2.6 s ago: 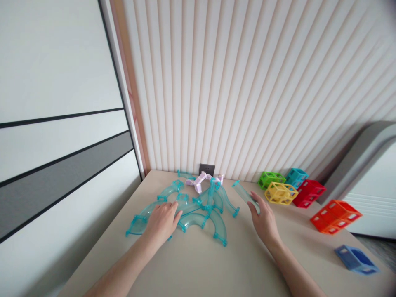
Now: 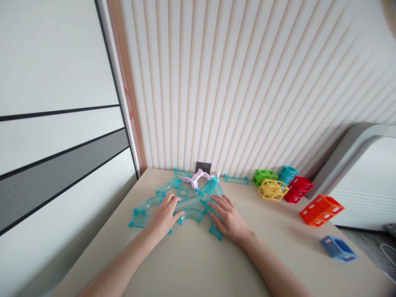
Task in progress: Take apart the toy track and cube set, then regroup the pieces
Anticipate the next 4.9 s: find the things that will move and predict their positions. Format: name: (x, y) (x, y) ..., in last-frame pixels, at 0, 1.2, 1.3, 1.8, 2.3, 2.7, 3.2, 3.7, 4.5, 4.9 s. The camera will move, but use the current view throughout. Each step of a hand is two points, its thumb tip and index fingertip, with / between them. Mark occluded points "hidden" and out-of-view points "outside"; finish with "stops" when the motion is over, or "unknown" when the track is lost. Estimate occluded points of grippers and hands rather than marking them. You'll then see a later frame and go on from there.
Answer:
straight translucent teal track piece: (185, 204) (189, 201) (189, 199) (191, 199) (192, 199) (191, 207) (219, 185) (237, 179) stops
left hand: (180, 210)/(181, 203) (171, 204)/(181, 201) (171, 203)/(180, 200) (173, 203)/(181, 199) (172, 204)/(184, 200) (176, 208)/(189, 207) (180, 203)/(187, 195) (183, 207)/(190, 208) stops
right hand: (212, 215)/(206, 205) (213, 212)/(206, 204) (213, 211)/(206, 203) (202, 193)/(199, 188) (204, 194)/(200, 184) (206, 206)/(202, 196) (229, 192)/(226, 184) (245, 182)/(242, 177) (243, 183)/(242, 177) (246, 181)/(243, 178)

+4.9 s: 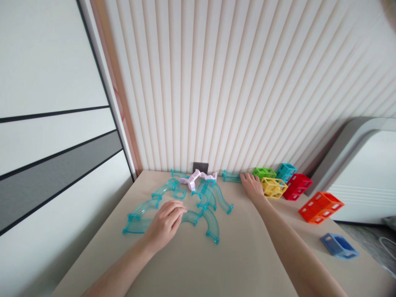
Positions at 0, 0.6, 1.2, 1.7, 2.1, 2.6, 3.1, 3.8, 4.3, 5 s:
left hand: (180, 212)/(187, 213) (181, 213)/(188, 214) (181, 213)/(188, 214) (181, 214)/(188, 215) (181, 214)/(189, 215) (181, 213)/(189, 215) (182, 213)/(190, 211) (187, 225)/(190, 221) (188, 228)/(190, 223) (188, 228)/(190, 224)

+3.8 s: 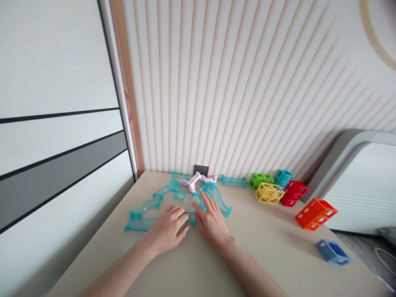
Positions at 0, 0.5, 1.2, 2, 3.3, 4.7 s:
straight translucent teal track piece: (202, 192) (202, 192) (199, 198) (202, 198) (192, 207) (200, 225)
straight translucent teal track piece: (209, 194) (209, 194) (207, 197) (210, 198) (199, 206) (211, 228)
left hand: (187, 224)/(190, 221) (188, 228)/(189, 223) (188, 227)/(190, 224) (191, 227)/(193, 217) (195, 220)/(201, 217) (200, 227)/(203, 214)
right hand: (199, 212)/(191, 203) (204, 212)/(197, 206) (205, 214)/(197, 210) (219, 209)/(212, 202) (194, 259)/(181, 258) (210, 223)/(211, 211)

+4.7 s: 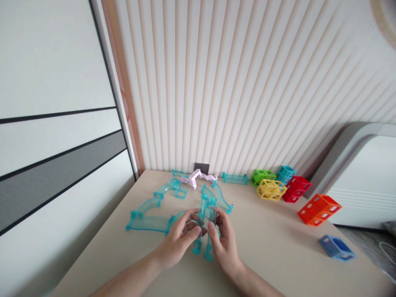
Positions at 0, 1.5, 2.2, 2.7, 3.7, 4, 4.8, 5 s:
straight translucent teal track piece: (200, 224) (200, 216) (194, 218) (194, 218) (193, 223) (195, 218) (194, 219) (193, 216)
straight translucent teal track piece: (211, 228) (209, 216) (210, 212) (214, 211) (199, 219) (200, 218) (201, 215) (207, 211)
left hand: (200, 226)/(203, 212) (197, 220)/(200, 207) (196, 217)/(200, 209) (193, 215)/(198, 208) (198, 224)/(195, 209) (194, 218)/(190, 203) (181, 204)/(184, 195) (183, 206)/(186, 196)
right hand: (211, 221)/(212, 209) (212, 215)/(206, 207) (211, 217)/(210, 205) (222, 209)/(216, 200) (204, 223)/(197, 213) (196, 233)/(196, 209) (202, 224)/(199, 207) (206, 219)/(203, 204)

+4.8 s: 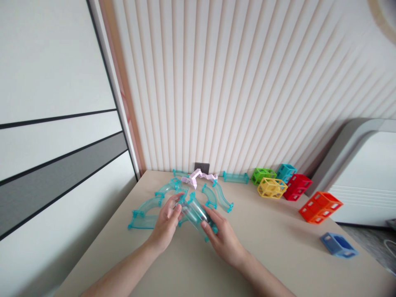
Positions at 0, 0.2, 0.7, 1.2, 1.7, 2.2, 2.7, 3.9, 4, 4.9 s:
straight translucent teal track piece: (194, 218) (193, 215) (198, 219) (197, 219) (197, 219) (194, 204) (201, 199) stops
straight translucent teal track piece: (201, 214) (207, 210) (202, 216) (201, 216) (201, 214) (196, 198) (201, 195) stops
left hand: (181, 203)/(185, 194) (183, 205)/(186, 195) (186, 211)/(190, 197) (186, 210)/(189, 197) (186, 211)/(188, 198) (176, 197)/(176, 191) (182, 204)/(182, 193) (185, 207)/(183, 194) stops
right hand: (202, 222)/(199, 206) (206, 218)/(204, 203) (201, 226)/(198, 208) (202, 226)/(199, 208) (202, 226)/(198, 207) (212, 210)/(212, 195) (220, 204)/(217, 196) (225, 202)/(224, 199) (225, 202)/(224, 200) (225, 202)/(224, 204)

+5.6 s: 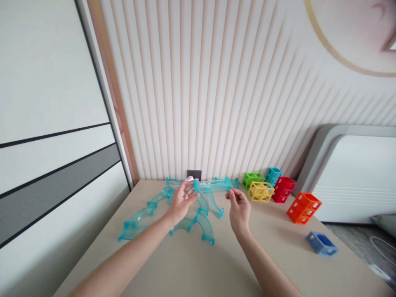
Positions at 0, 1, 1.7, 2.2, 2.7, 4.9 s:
straight translucent teal track piece: (213, 188) (228, 178) stops
straight translucent teal track piece: (213, 184) (228, 174) stops
left hand: (200, 193)/(195, 184) (221, 174)/(219, 172) (221, 178)/(218, 176) (219, 181)/(216, 177) (219, 184)/(216, 180) (213, 179)/(214, 180)
right hand: (230, 189)/(229, 192) (242, 177)/(239, 178) (241, 182)/(240, 180) (239, 183)/(239, 181) (234, 182)/(236, 181) (236, 190)/(239, 181)

